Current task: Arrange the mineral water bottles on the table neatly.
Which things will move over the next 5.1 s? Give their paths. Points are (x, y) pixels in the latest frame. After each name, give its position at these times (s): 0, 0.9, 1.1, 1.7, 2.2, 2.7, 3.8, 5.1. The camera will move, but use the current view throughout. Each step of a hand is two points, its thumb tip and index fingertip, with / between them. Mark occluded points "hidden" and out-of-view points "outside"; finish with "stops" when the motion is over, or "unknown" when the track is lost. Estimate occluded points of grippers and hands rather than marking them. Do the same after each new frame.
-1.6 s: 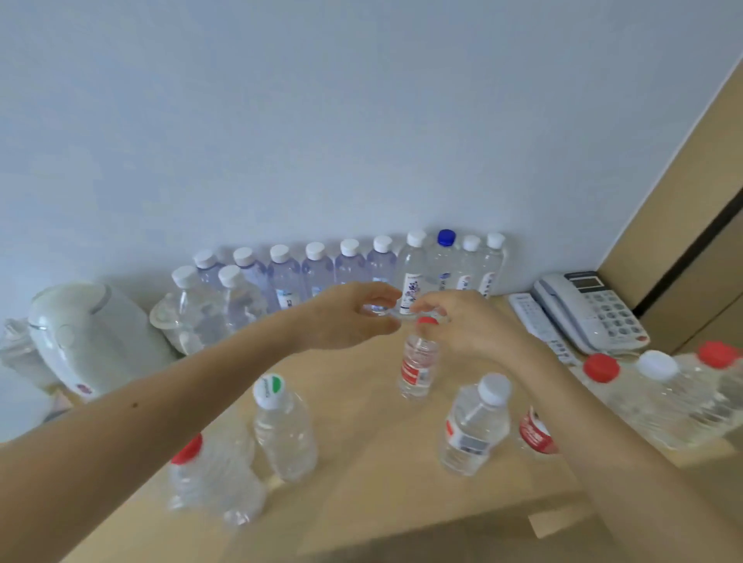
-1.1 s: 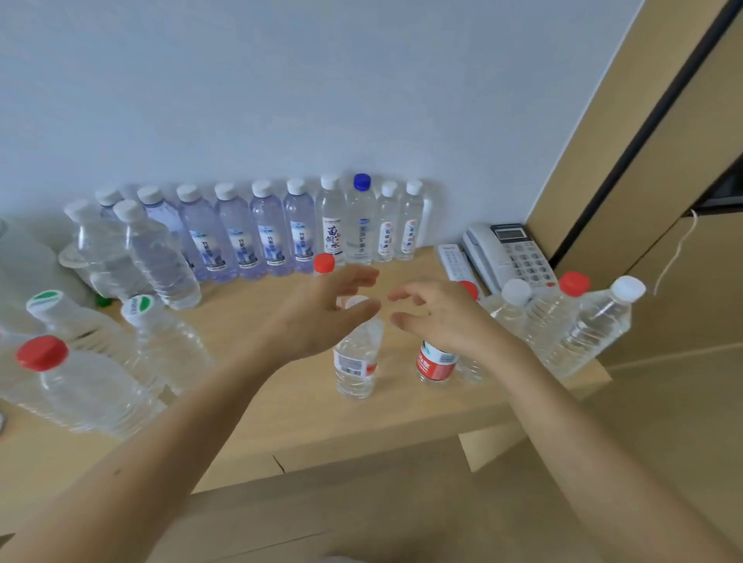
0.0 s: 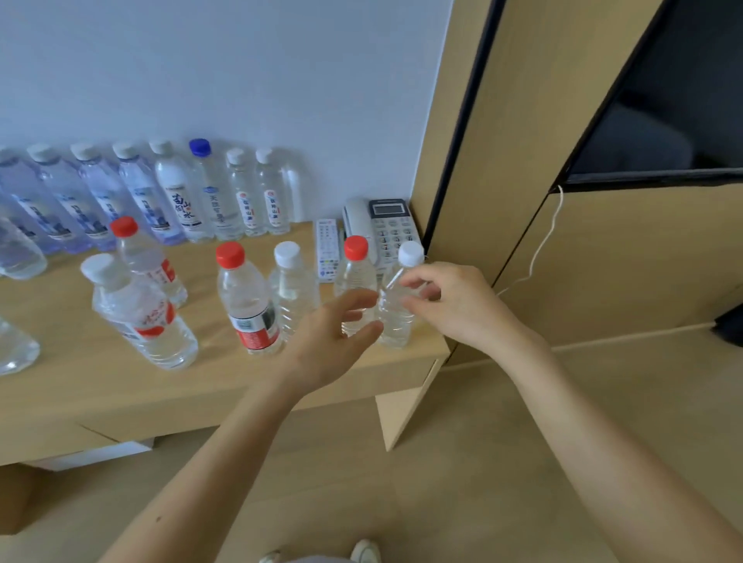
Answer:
unlabeled clear bottle with white cap: (398, 300) (393, 310) (375, 315) (91, 332) outside outside (10, 220) (22, 217)
left hand: (380, 319)/(383, 293) (386, 330)/(377, 301) (380, 349)/(357, 294) (107, 359)/(11, 351) outside outside outside outside
right hand: (400, 294)/(393, 282) (382, 285)/(384, 263) (362, 280)/(366, 253) outside/(16, 234) outside outside outside outside

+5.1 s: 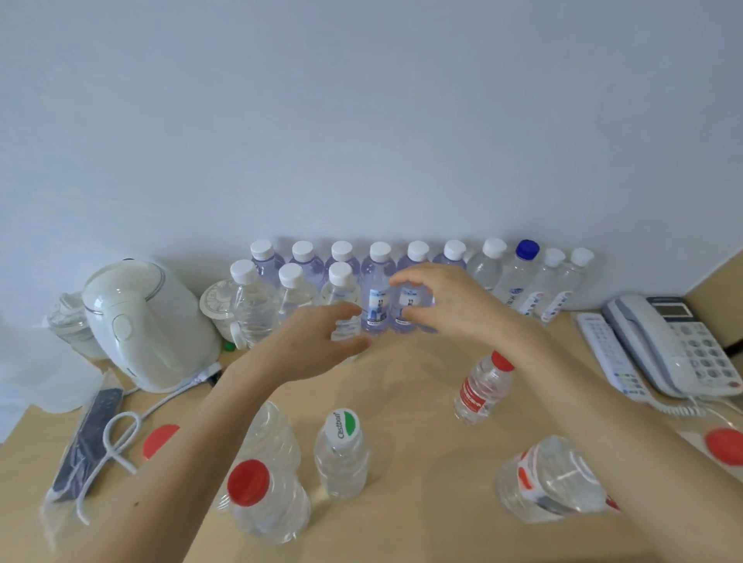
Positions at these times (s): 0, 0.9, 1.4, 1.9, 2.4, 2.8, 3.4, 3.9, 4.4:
unlabeled clear bottle with white cap: (717, 488) (717, 488) (726, 473) outside outside outside (507, 374) (409, 317) (376, 319)
left hand: (371, 335)/(363, 305) outside outside outside outside outside (580, 440)/(515, 380) (428, 346)/(396, 305) (361, 343)/(356, 325)
right hand: (403, 306)/(387, 277) outside outside outside outside outside (590, 309)/(543, 233) (391, 267)/(394, 232) (351, 277)/(359, 260)

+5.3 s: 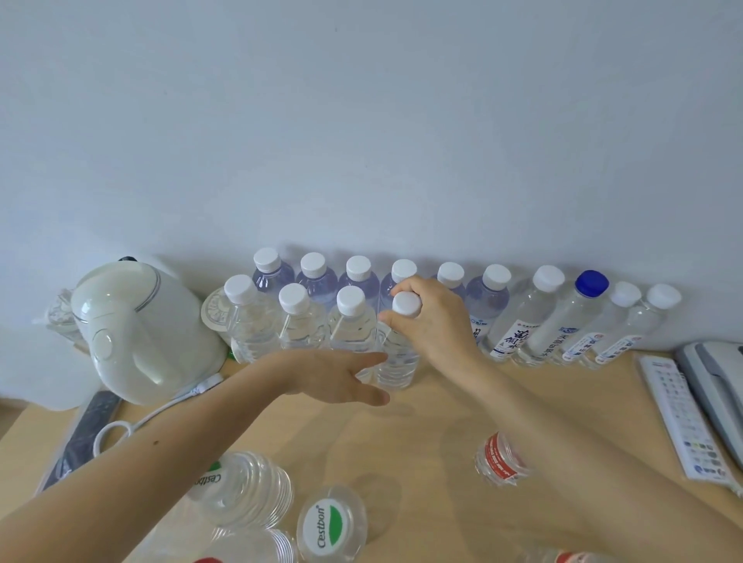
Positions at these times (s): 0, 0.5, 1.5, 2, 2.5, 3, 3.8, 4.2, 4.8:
white-capped bottle with red and white label: (569, 556) (569, 556) (569, 556) (569, 556) (569, 556) outside outside (538, 498) (466, 361)
left hand: (389, 397)/(386, 351) (393, 406)/(398, 361) outside outside outside outside outside outside/(570, 507) (470, 396)/(464, 367)
right hand: (381, 313)/(392, 296) (412, 334)/(416, 300) outside outside outside outside outside (601, 514)/(611, 485) (466, 337)/(482, 313)

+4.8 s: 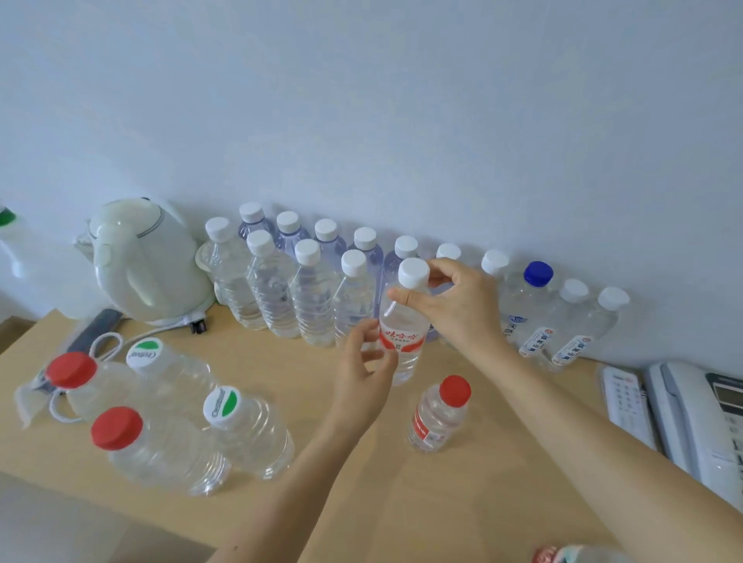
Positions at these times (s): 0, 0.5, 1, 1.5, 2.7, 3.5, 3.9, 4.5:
white-capped bottle with red and white label: (404, 325) (395, 311) stops
left hand: (392, 349)/(390, 322) (389, 344)/(382, 308) (402, 362)/(392, 320) (395, 419)/(401, 375) (258, 525)/(267, 526) outside outside outside
right hand: (384, 288)/(409, 274) (377, 280)/(402, 272) (404, 297)/(414, 269) (390, 372)/(387, 349) (280, 490)/(281, 466) outside outside outside

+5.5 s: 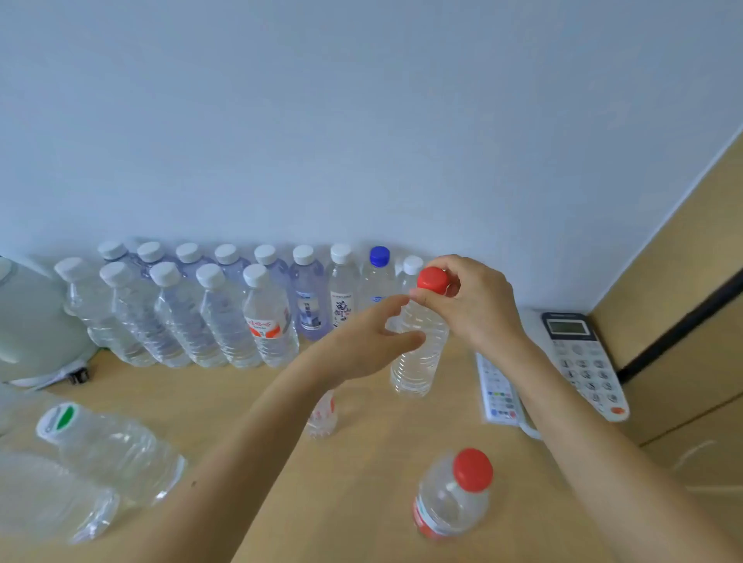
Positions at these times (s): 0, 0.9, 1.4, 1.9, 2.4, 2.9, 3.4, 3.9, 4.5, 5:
unlabeled clear bottle with red cap: (420, 334) (313, 317) (309, 312) stops
red-capped Nongfu Spring bottle: (452, 495) (452, 495) (452, 495) (455, 503) (442, 468) (436, 515) (413, 457) (431, 522) (416, 439) (357, 302)
left hand: (425, 330)/(423, 293) (293, 308)/(304, 284) (309, 326)/(304, 296) (418, 521)/(413, 461) (476, 542)/(434, 481) outside/(480, 534) (443, 537)/(415, 481) outside/(466, 539) (397, 483)/(398, 466) (323, 295)/(347, 299)
right hand: (407, 289)/(420, 277) (289, 287)/(300, 273) (332, 305)/(335, 280) (444, 506)/(429, 443) (429, 454)/(458, 429) (398, 441)/(376, 429) (393, 403)/(418, 374) (407, 427)/(397, 421) (388, 411)/(402, 371) (339, 269)/(355, 249)

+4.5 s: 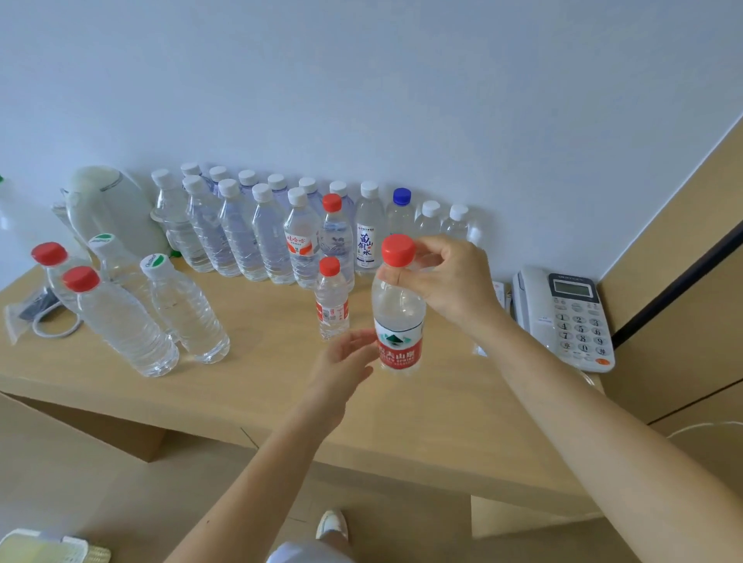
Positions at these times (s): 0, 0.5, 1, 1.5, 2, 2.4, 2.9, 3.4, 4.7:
red-capped Nongfu Spring bottle: (398, 308) (372, 220) (364, 240) (367, 242) stops
unlabeled clear bottle with red cap: (123, 325) (123, 325) (123, 325) (123, 325) (123, 325) (123, 325) (123, 325) (123, 325) (182, 351)
left hand: (381, 347)/(383, 333) (346, 208)/(365, 218) (386, 260)/(362, 242) (390, 270)/(370, 247) (358, 321)/(359, 295) (211, 389)/(227, 365) (12, 377)/(32, 357) (16, 332)/(27, 314) (164, 378)/(144, 339)
right hand: (376, 267)/(392, 248) (361, 188)/(376, 175) (356, 218)/(364, 208) (361, 222)/(369, 207) (358, 271)/(355, 254) (220, 341)/(211, 331) (16, 332)/(19, 319) (34, 276)/(35, 247) (96, 296)/(121, 290)

